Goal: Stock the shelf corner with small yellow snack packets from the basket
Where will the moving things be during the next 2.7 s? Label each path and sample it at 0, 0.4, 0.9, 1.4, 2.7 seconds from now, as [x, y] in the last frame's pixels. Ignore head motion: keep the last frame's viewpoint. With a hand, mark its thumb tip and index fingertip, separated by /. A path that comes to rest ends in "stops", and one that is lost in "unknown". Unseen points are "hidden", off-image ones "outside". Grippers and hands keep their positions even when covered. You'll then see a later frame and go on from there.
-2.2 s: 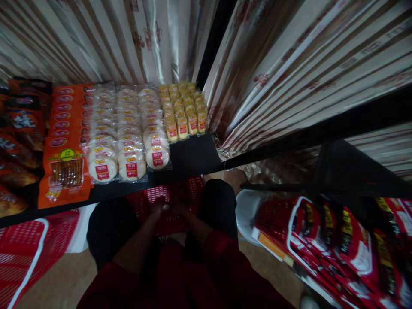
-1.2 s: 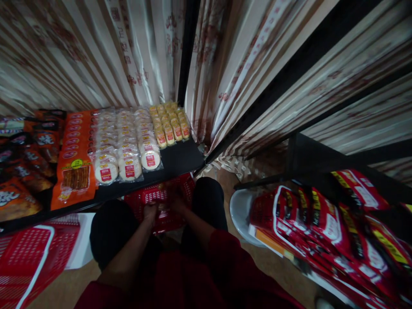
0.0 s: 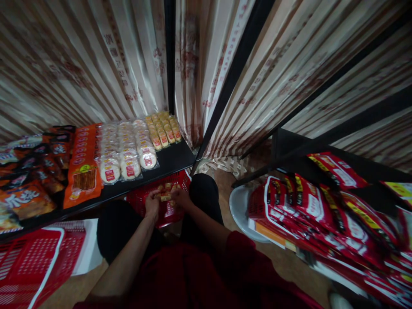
small yellow snack packet: [165, 197] [166, 192] [169, 188] [172, 184] [170, 175]
left hand: [160, 198]/[159, 190] [162, 195]/[161, 187] [167, 194]/[165, 187] [171, 192]/[170, 187] [170, 182]/[168, 180]
right hand: [173, 196]/[170, 196] [176, 195]/[173, 188] [178, 186]/[176, 184] [178, 177]/[177, 177] [176, 170]/[174, 167]

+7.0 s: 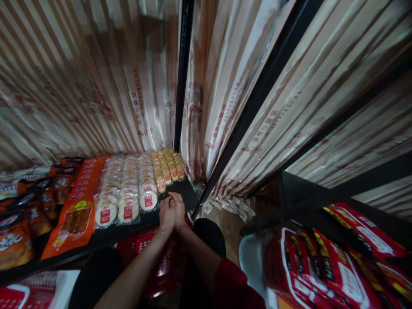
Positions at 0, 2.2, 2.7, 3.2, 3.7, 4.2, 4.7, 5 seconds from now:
small yellow snack packet: hidden hidden hidden hidden [165, 244] [171, 239] [172, 232] [172, 226]

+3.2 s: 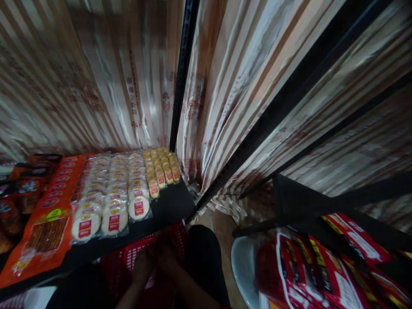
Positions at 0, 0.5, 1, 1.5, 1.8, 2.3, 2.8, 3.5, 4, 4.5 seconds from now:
small yellow snack packet: hidden [157, 255] [164, 251] [165, 244] [166, 237] [167, 224] [170, 209] [167, 192] [165, 187] [163, 183]
left hand: [150, 253]/[154, 256] [153, 255]/[158, 255] [160, 244]/[161, 241] [158, 235]/[159, 233] [161, 244]/[155, 227] [168, 236]/[162, 227] [166, 224]/[165, 215] [162, 208]/[161, 199] [161, 201]/[157, 192] [160, 202]/[158, 191]
right hand: [152, 252]/[148, 252] [162, 261]/[154, 255] [162, 262]/[161, 242] [165, 256]/[168, 234] [172, 244]/[177, 225] [169, 232]/[172, 224] [167, 218]/[172, 209] [166, 198]/[171, 189] unknown

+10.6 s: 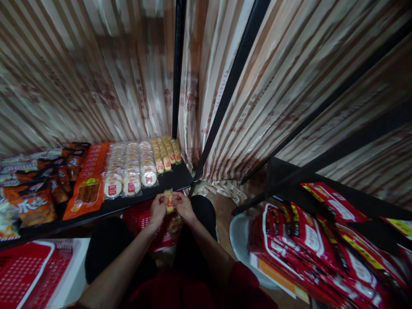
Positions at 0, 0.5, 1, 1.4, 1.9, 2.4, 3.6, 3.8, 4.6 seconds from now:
small yellow snack packet: [169, 201] [171, 192] [171, 187] [175, 179] [178, 173] [177, 168] [175, 161] stops
left hand: [168, 195]/[167, 197] [169, 191]/[168, 192] [170, 187]/[169, 187] [173, 183]/[172, 178] [176, 178]/[176, 174] [177, 174]/[176, 172] [176, 169]/[175, 167] [176, 169]/[175, 168] [174, 174]/[174, 170]
right hand: [172, 199]/[170, 195] [170, 201]/[171, 194] [173, 195]/[173, 188] [177, 187]/[177, 178] [179, 179]/[179, 171] [179, 174]/[180, 166] [178, 170]/[179, 159] [178, 170]/[179, 160] [177, 173]/[176, 161]

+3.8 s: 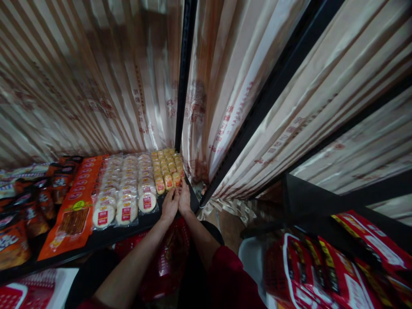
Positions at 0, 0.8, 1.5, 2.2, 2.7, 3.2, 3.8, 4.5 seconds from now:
left hand: [178, 191]/[176, 188] [175, 197]/[176, 191] [173, 198]/[175, 192] [173, 198]/[175, 192] [173, 198]/[175, 191] [172, 198]/[175, 192] [174, 201]/[176, 194] [176, 200]/[177, 194]
right hand: [180, 191]/[181, 178] [178, 194]/[177, 179] [179, 193]/[175, 180] [179, 194]/[176, 182] [179, 193]/[176, 183] [179, 194]/[175, 184] [180, 195]/[177, 184] [181, 194]/[179, 184]

